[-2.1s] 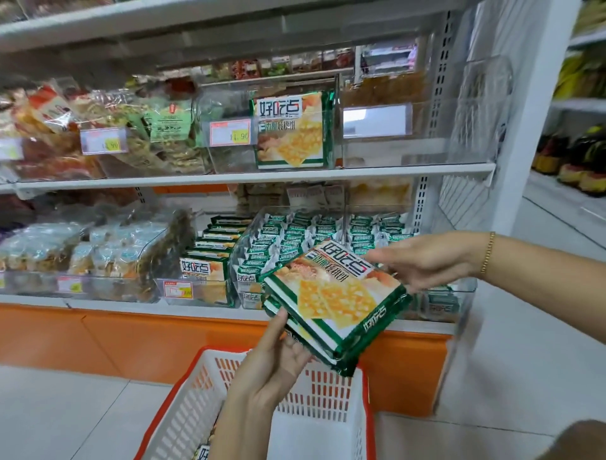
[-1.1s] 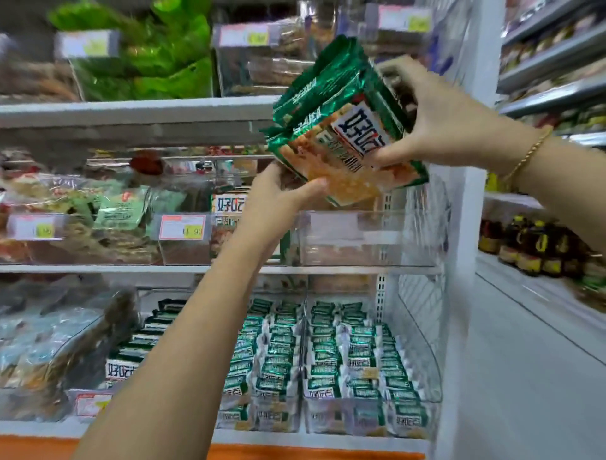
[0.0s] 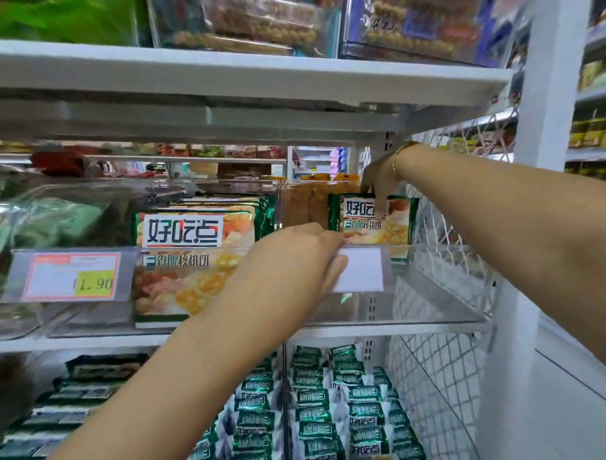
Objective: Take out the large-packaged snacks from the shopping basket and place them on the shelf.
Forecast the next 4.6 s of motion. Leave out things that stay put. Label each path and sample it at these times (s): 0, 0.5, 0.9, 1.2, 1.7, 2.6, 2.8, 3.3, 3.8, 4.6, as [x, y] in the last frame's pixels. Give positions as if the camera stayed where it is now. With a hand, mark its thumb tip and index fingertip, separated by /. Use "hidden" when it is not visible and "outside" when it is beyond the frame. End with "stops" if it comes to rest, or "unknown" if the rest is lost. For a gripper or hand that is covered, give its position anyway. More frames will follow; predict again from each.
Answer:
stack of large green cracker packs: [378, 233] [376, 251] stops
left hand: [355, 238]/[357, 224] [288, 354]/[252, 390] outside outside unknown

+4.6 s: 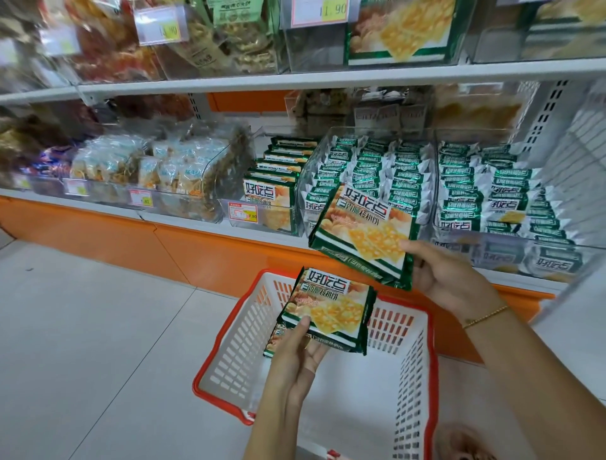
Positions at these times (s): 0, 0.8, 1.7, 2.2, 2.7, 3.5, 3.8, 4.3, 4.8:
stack of large green cracker packs: [329, 309] [381, 274] outside outside outside outside stops
single large green cracker pack: [275, 341] [275, 341] [275, 341] [275, 341] [275, 341] [275, 341] [275, 341] [290, 339] [303, 341]
left hand: [314, 320]/[317, 313] [343, 291]/[363, 284] outside outside outside [305, 265]/[299, 267] [249, 334]/[231, 317] [240, 335]/[228, 314] [266, 330]/[256, 320]
right hand: [393, 244]/[384, 243] [452, 206]/[415, 208] outside outside outside [356, 297]/[350, 278] [313, 344]/[321, 345] [293, 339]/[300, 352] [303, 348]/[309, 349]

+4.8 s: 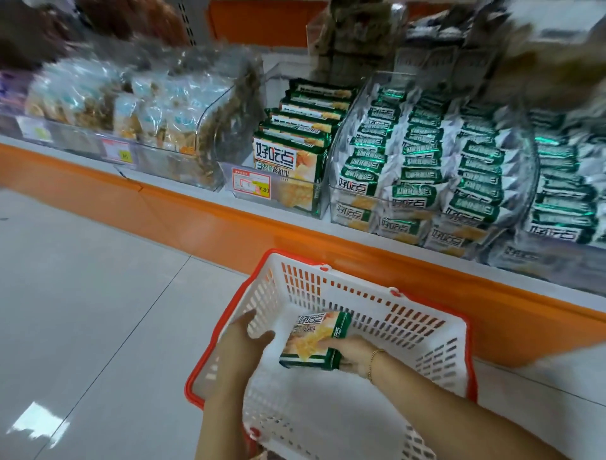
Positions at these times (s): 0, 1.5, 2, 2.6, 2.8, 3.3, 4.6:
single large green cracker pack: [315, 340] outside outside outside stops

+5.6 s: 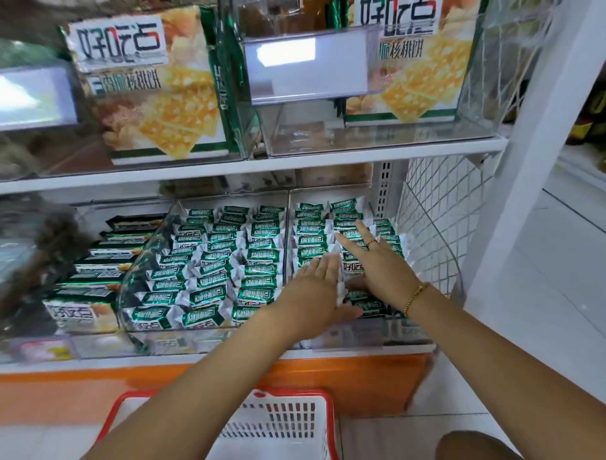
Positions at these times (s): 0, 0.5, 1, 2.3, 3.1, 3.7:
left hand: [359, 308]/[335, 250] [366, 294]/[332, 248] [228, 274]/[220, 248] [108, 291]/[120, 246] [82, 321]/[95, 279] [82, 309]/[88, 280]
right hand: [360, 274]/[337, 228] [360, 283]/[349, 225] [235, 327]/[237, 253] [203, 264]/[221, 254] [101, 305]/[112, 288] [94, 294]/[92, 271]

